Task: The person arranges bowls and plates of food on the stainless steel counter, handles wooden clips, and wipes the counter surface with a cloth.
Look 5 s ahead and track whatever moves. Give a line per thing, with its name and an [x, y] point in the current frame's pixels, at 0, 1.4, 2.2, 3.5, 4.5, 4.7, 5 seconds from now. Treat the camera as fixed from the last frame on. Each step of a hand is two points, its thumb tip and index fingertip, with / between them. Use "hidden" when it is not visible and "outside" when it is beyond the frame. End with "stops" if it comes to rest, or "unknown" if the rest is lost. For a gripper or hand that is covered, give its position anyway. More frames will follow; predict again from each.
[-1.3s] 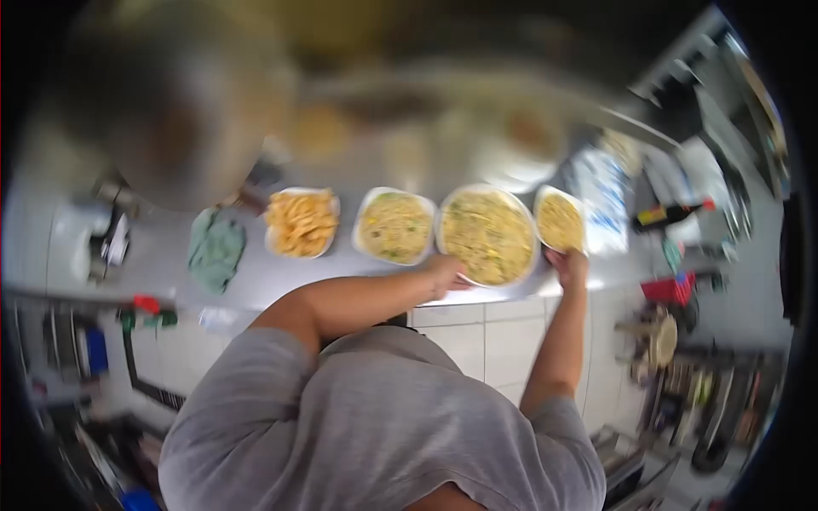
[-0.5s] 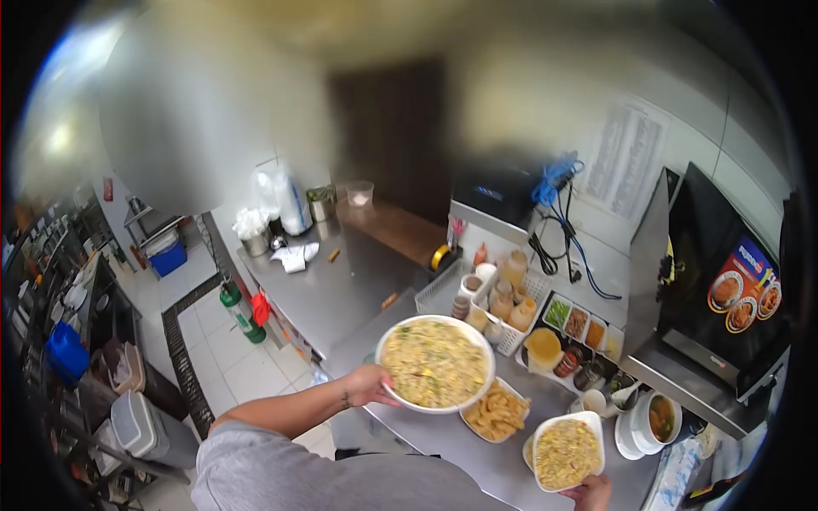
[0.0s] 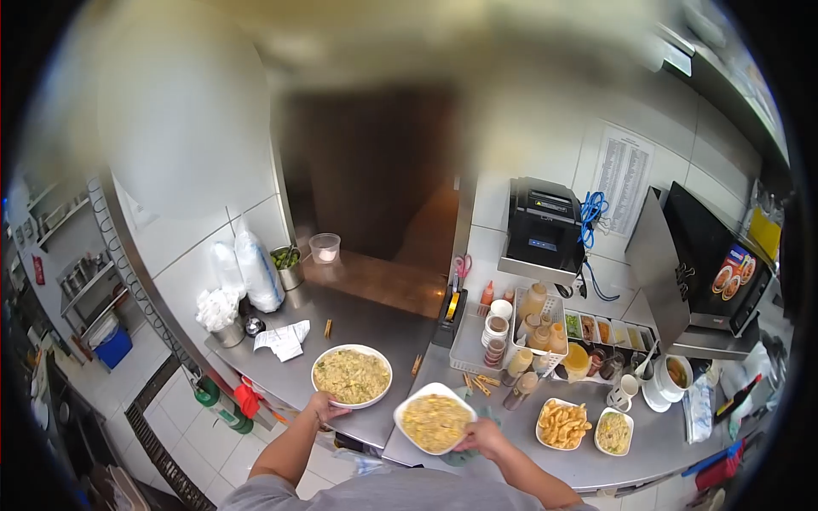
large round bowl of fried rice: [351, 376] [362, 331] [362, 331] [362, 331] [365, 337] [387, 379] [409, 412]
square bowl of yellow fried rice: [435, 420] [361, 385] [363, 386] [419, 422] [469, 429] [482, 430] [486, 430]
green cloth: [470, 428] [458, 427] [459, 429] [503, 441] [529, 450] stops
left hand: [334, 397]/[339, 396] [322, 383]/[337, 390] [325, 385]/[339, 394] [394, 429]/[396, 416] [352, 356]/[356, 349] [355, 388]/[365, 384] [373, 417]/[382, 408]
right hand: [464, 428]/[457, 427] [435, 435]/[441, 425] [442, 438]/[442, 426] [486, 460]/[487, 447] [485, 447]/[487, 440] [500, 446]/[499, 439] [506, 444]/[505, 439]

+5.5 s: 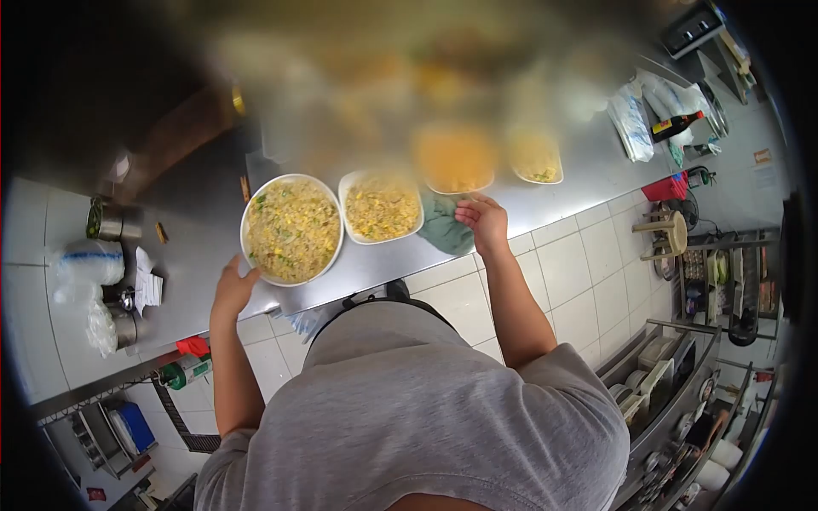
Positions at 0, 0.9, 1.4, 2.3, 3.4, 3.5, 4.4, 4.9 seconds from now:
green cloth: [446, 224] [446, 224] [446, 224] [435, 222] [216, 222] [224, 199] [198, 119] [168, 308]
spike with paper receipts: [147, 281] [147, 281] [147, 281] [147, 281] [138, 300] [145, 293] [90, 331] [89, 335]
left hand: [260, 271]/[246, 258] [251, 253]/[236, 239] [168, 237]/[160, 228] [225, 185]/[225, 176] [127, 283]/[126, 288] [131, 277]/[135, 282] [86, 337]/[77, 349] [109, 297]/[100, 290]
right hand: [477, 197]/[471, 193] [503, 192]/[497, 188] [299, 201]/[293, 194] [436, 207]/[441, 190] [204, 210]/[206, 187] [208, 197]/[209, 178] [181, 124]/[191, 104] [169, 325]/[160, 329]

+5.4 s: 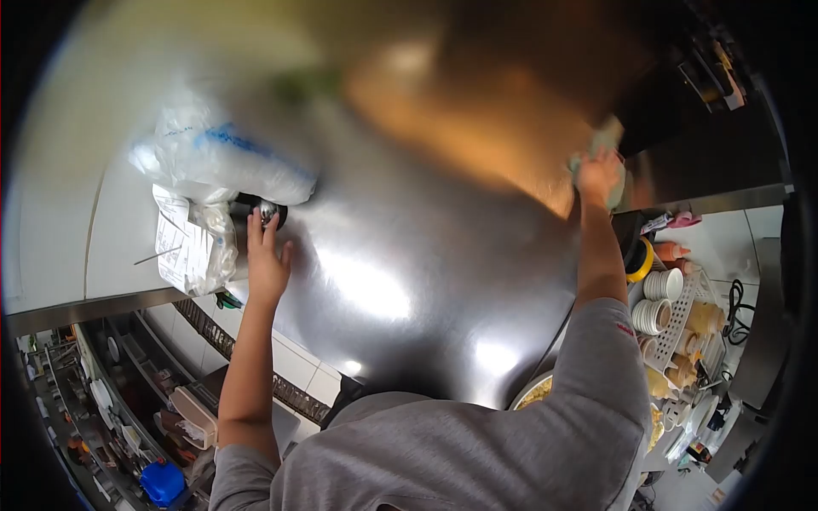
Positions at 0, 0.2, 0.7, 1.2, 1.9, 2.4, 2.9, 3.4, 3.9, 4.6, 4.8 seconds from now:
green cloth: [601, 167] [586, 201] [430, 414] [580, 479] [594, 449] stops
left hand: [282, 242]/[275, 216] [292, 266]/[286, 243] [368, 384]/[376, 370] [433, 427]/[444, 417] unknown
right hand: [585, 152]/[602, 144] [557, 182]/[574, 168] [417, 437]/[416, 420] [590, 488]/[600, 482] [590, 472]/[603, 464] unknown

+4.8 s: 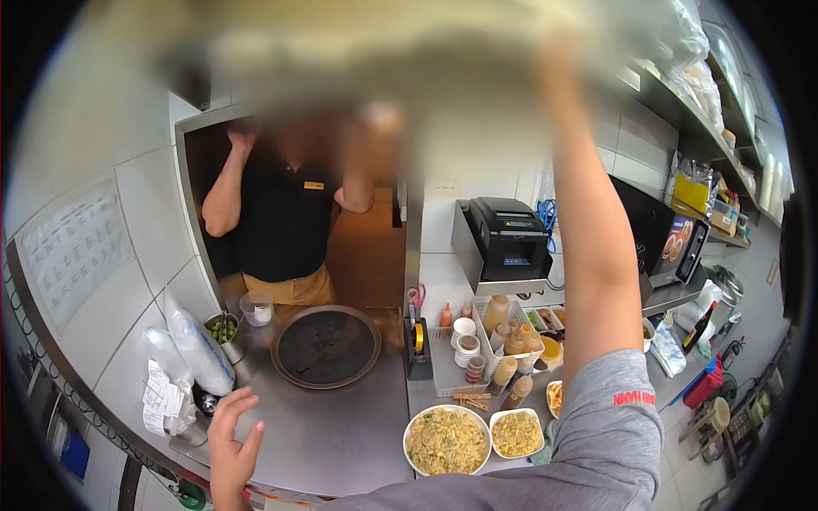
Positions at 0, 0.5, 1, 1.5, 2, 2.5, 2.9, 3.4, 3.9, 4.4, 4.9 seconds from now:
left hand: [263, 428]/[256, 405] [282, 427]/[284, 416] [344, 491]/[329, 502] outside outside outside outside outside outside [480, 508]/[481, 490] [489, 510]/[490, 499]
right hand: [547, 36]/[540, 7] [518, 146]/[498, 98] [429, 506]/[422, 497] outside outside outside outside outside outside outside outside/[504, 503]

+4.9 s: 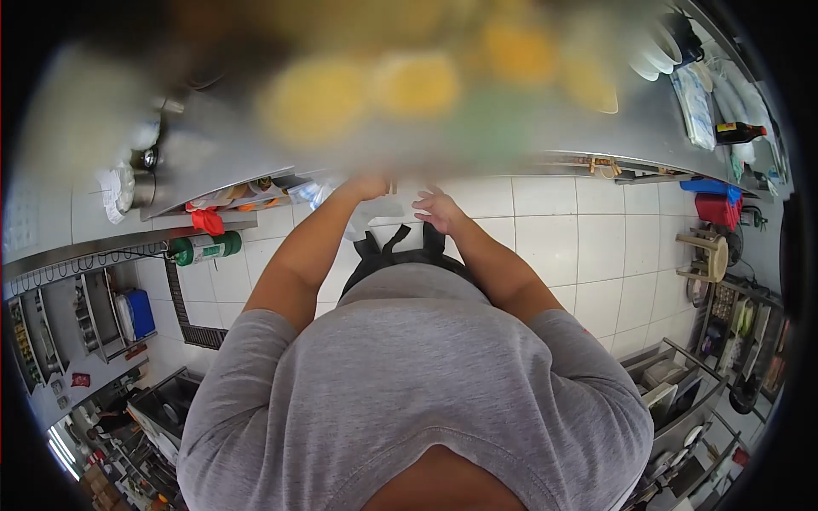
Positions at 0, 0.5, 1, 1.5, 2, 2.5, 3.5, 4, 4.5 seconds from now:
square bowl of fried rice with greens: [591, 79] [591, 79] [591, 79] [591, 79] [591, 79] [591, 79] [602, 95] [267, 75] [223, 99]
square bowl of golden fried pieces: [518, 52] [518, 52] [518, 52] [518, 52] [518, 52] [518, 52] [493, 31] [195, 113] [181, 126]
wooden clip: hidden hidden hidden [391, 186] [448, 199] [504, 158] [631, 72] [287, 30] [242, 66]
left hand: [386, 189]/[394, 174] [388, 182]/[398, 164] [377, 184]/[397, 167] [380, 183]/[393, 166] [381, 185]/[386, 161] [506, 73]/[496, 67] [445, 42]/[452, 49] [202, 138]/[207, 136] [176, 135]/[186, 147]
right hand: [416, 205]/[427, 185] [388, 202]/[390, 185] [407, 190]/[418, 170] [409, 190]/[420, 180] [456, 209]/[461, 208] [639, 68]/[640, 69] [634, 120]/[623, 117] [305, 67]/[299, 70] [241, 96]/[241, 103]

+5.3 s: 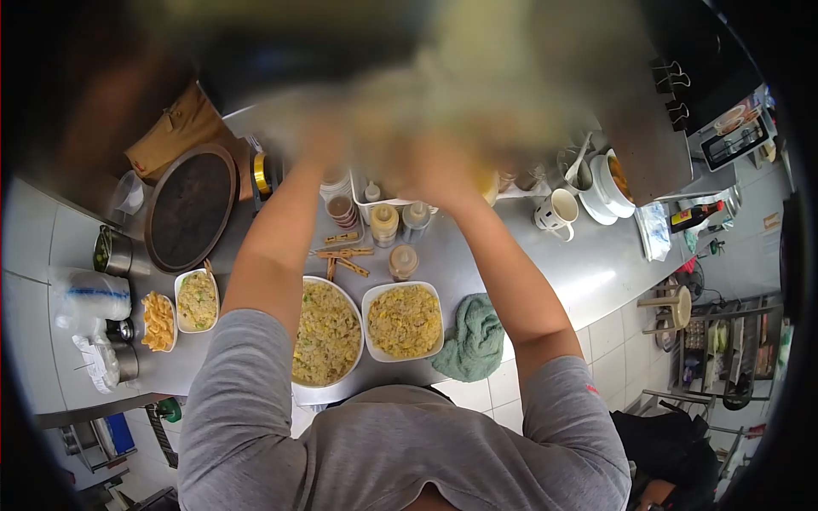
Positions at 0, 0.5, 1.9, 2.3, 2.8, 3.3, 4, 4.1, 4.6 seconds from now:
green cloth: [472, 339] [472, 339] [472, 339] [472, 339] [472, 339] [499, 342] [538, 346] [482, 320] [584, 277]
small white sauce cup: hidden [341, 161] [304, 193] [251, 248] [243, 252] stops
squeeze bottle of brown sauce: hidden [527, 124] [365, 165] [382, 137] hidden hidden hidden hidden hidden
left hand: [343, 139]/[325, 126] [356, 188]/[330, 130] [289, 257]/[248, 175] [253, 266]/[222, 235] [255, 257]/[222, 234] [429, 349]/[434, 322] [423, 391]/[427, 371] [431, 393]/[435, 374] [554, 320]/[552, 299]
right hand: [404, 191]/[407, 156] [499, 130]/[527, 98] [392, 181]/[426, 106] [365, 170]/[396, 126] [476, 293]/[497, 270] [440, 251]/[445, 227] [560, 337]/[569, 322] [494, 296]/[504, 279] [588, 254]/[593, 243]

